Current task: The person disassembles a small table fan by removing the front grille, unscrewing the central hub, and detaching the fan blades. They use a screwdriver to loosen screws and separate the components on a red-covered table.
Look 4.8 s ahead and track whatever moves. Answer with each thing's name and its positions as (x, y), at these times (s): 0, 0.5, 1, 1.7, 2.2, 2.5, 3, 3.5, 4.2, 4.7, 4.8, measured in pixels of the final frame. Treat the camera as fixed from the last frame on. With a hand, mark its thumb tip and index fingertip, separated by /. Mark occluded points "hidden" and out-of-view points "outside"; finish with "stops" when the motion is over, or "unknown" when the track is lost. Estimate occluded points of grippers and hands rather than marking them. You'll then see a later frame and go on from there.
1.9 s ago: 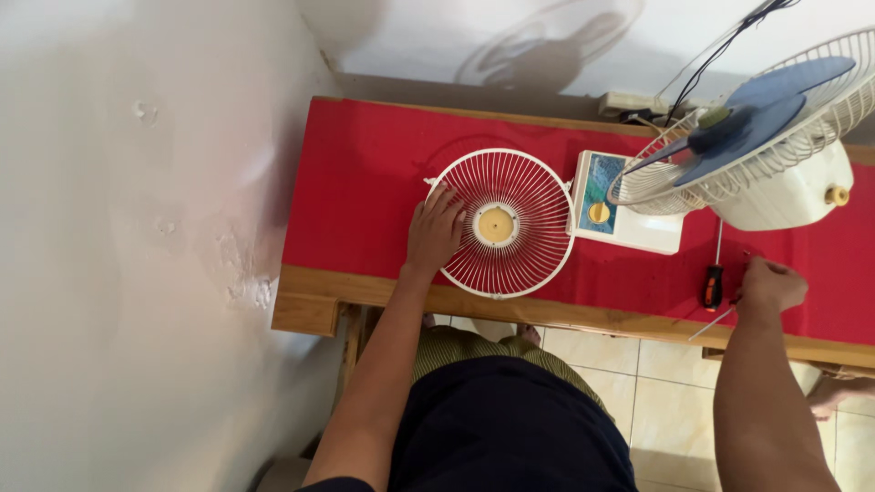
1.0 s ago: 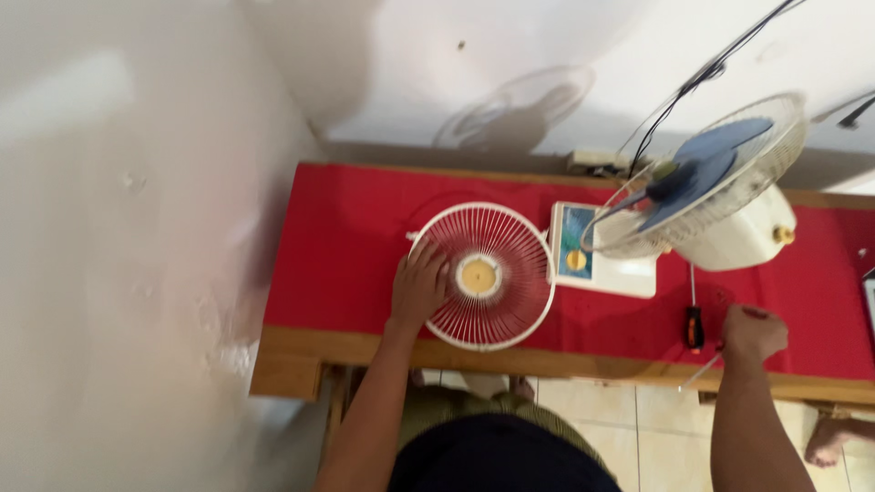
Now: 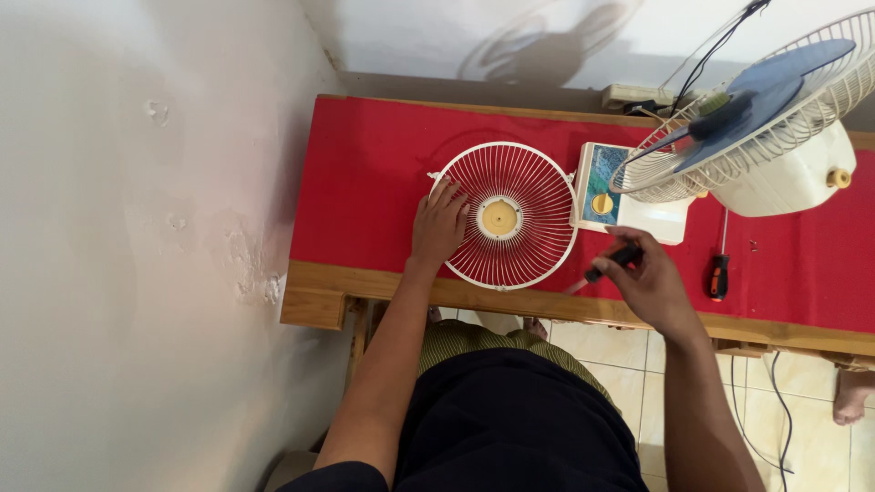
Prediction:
black and orange screwdriver: (602, 269) (558, 204) (553, 201) (532, 194) (532, 193) (537, 196) (528, 195) (534, 196) stops
left hand: (466, 207)/(464, 196) (467, 206)/(466, 195) (467, 206)/(465, 196) (468, 207)/(465, 196) (469, 206)/(465, 196) (468, 206)/(465, 196) (475, 209)/(469, 192) (499, 235)/(492, 214) stops
right hand: (602, 262)/(613, 234) (560, 196)/(573, 189) (550, 191)/(566, 183) (516, 192)/(514, 174) (535, 192)/(532, 174) (536, 191)/(531, 173) (521, 198)/(518, 185) (528, 199)/(534, 184) (541, 191)/(540, 173) (527, 193)/(541, 177) (532, 188)/(540, 172)

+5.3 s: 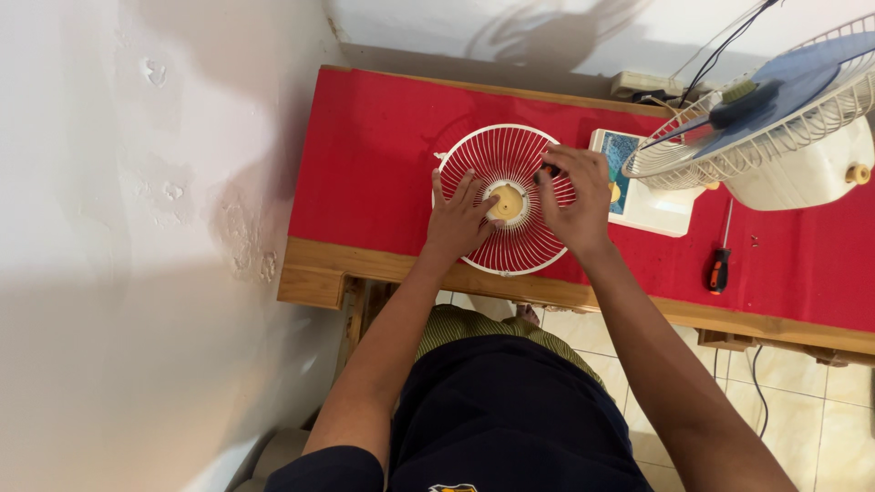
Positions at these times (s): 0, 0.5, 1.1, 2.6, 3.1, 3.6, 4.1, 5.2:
black and orange screwdriver: (543, 174) (547, 173) (543, 172) (578, 198) (575, 218) (569, 212) (584, 285) (667, 298)
left hand: (502, 222)/(495, 196) (501, 221)/(494, 195) (501, 219)/(494, 196) (519, 193)/(510, 199) (516, 202)/(511, 201) (517, 209)/(509, 204) (533, 235)/(523, 227) (491, 227)/(484, 206)
right hand: (542, 176)/(547, 160) (533, 175)/(547, 156) (542, 176)/(550, 152) (590, 205)/(606, 177) (589, 224)/(604, 197) (578, 211)/(593, 184) (575, 223)/(563, 212) (702, 220)/(701, 234)

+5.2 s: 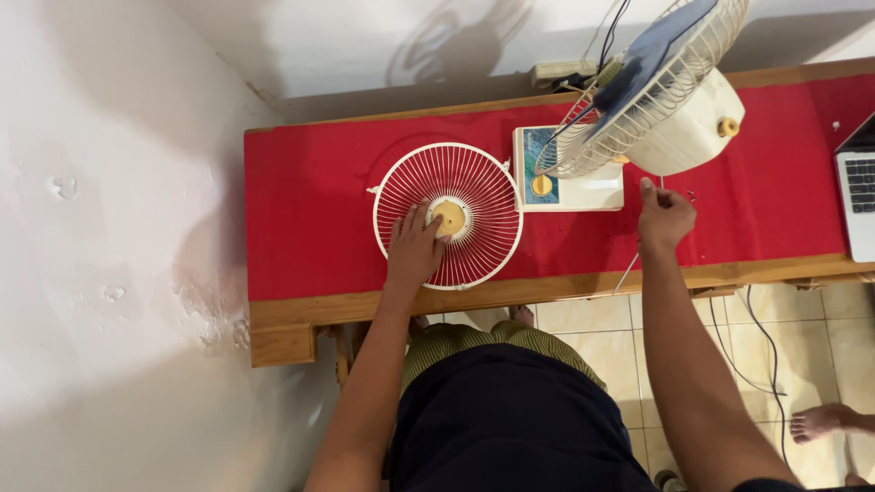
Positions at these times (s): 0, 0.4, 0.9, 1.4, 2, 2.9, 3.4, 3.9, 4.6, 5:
white round front fan grille: (447, 216) (447, 216) (447, 216) (449, 212) (386, 193) (372, 204) (354, 194) (353, 203) stops
yellow round grille cap: (447, 217) (447, 217) (447, 217) (447, 217) (451, 214) (473, 185) (458, 178) (449, 197) stops
black and orange screwdriver: (634, 260) (626, 258) (673, 263) (574, 286) (538, 254) (511, 246) (502, 253) (531, 250) (605, 248) hidden
white table fan with blue blades: (640, 128) (640, 128) (640, 128) (640, 128) (640, 128) (640, 128) (640, 128) (640, 128) (642, 125) (630, 149)
small green blade nut: (608, 72) (608, 72) (608, 72) (608, 72) (608, 72) (608, 72) (608, 72) (608, 72) (608, 72) (595, 122)
left hand: (449, 235)/(439, 216) (450, 234)/(441, 217) (440, 228)/(435, 215) (388, 224)/(391, 228) (328, 216)/(337, 220) (444, 233)/(458, 199) (429, 213)/(434, 182) (463, 225)/(453, 191) (477, 242)/(471, 219) (491, 215)/(487, 191)
right hand: (645, 178)/(649, 190) (632, 175)/(641, 182) (681, 180)/(691, 188) (527, 224)/(531, 237) (465, 238)/(471, 223) (499, 182)/(500, 190) (480, 178)/(485, 181) (465, 217)/(466, 202) (589, 149)/(610, 140) (577, 164)/(602, 146)

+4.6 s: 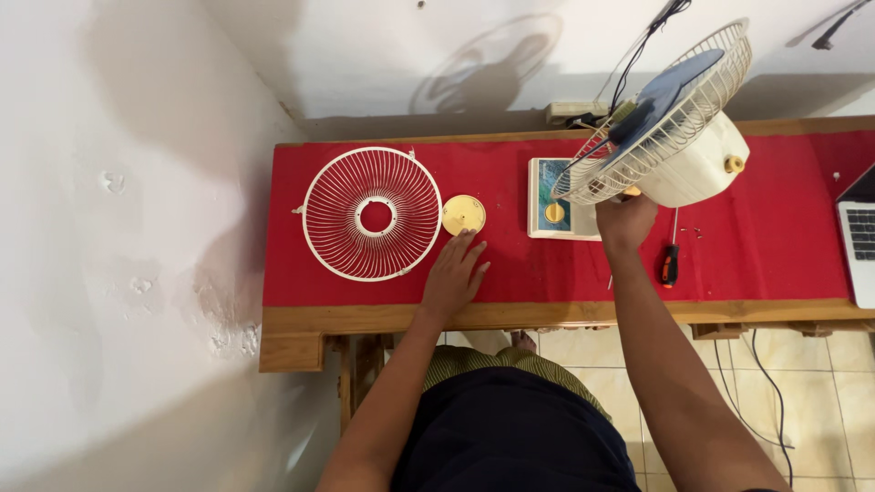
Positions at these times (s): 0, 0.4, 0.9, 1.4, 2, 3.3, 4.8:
black and orange screwdriver: (611, 277) hidden hidden hidden hidden (613, 238) (613, 238)
white table fan with blue blades: (648, 161) (636, 183) (610, 215) (583, 227) (553, 227) (560, 220) (512, 261)
small green blade nut: (622, 112) (604, 155) (616, 184) (586, 200) (538, 196) (560, 173) (527, 214)
left hand: (487, 265)/(482, 242) (502, 238)/(499, 215) (539, 230)/(491, 169) (590, 214)/(592, 172) (550, 203)/(537, 181) (481, 159)/(422, 131) (462, 223)/(454, 203)
right hand: (597, 183)/(618, 175) (586, 196)/(610, 180) (568, 222)/(584, 202) (556, 226)/(572, 202) (552, 203)/(564, 177) (663, 147)/(646, 122) (508, 218)/(525, 200)

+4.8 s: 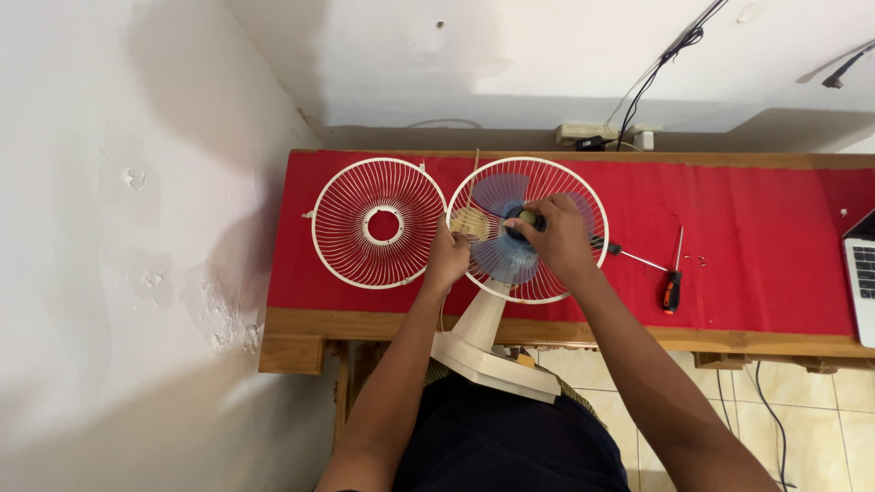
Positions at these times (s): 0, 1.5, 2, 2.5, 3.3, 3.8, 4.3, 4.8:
left hand: (465, 228)/(459, 208) (540, 273)/(514, 204) (537, 267)/(520, 199) (538, 271)/(517, 197) (508, 253)/(503, 211) (515, 256)/(482, 230) stops
right hand: (510, 224)/(529, 208) (522, 225)/(533, 212) (525, 223)/(538, 207) (532, 221)/(529, 209) (528, 225)/(527, 197) (532, 226)/(522, 208) (529, 225)/(521, 210) (535, 223)/(525, 180)

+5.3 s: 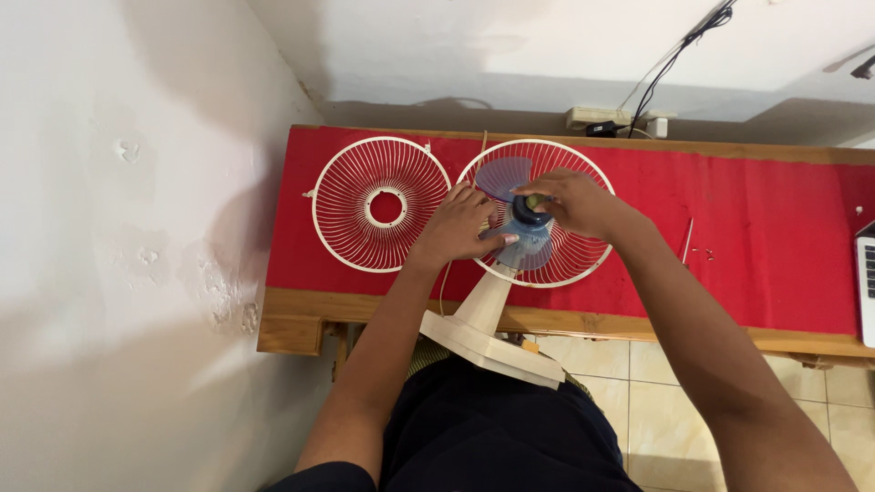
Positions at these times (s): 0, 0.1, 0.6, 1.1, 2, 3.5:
small green blade nut: (535, 201) (536, 199) (537, 200) (536, 199) hidden (624, 218)
left hand: (517, 245)/(488, 222) (515, 244)/(488, 224) (517, 242)/(489, 221) (515, 241)/(487, 220) (514, 243)/(487, 231) (509, 226)/(509, 189)
right hand: (534, 213)/(513, 193) (532, 211)/(522, 190) (536, 211)/(516, 166) (529, 211)/(509, 186) (633, 210)/(641, 204) (540, 248)/(520, 189)

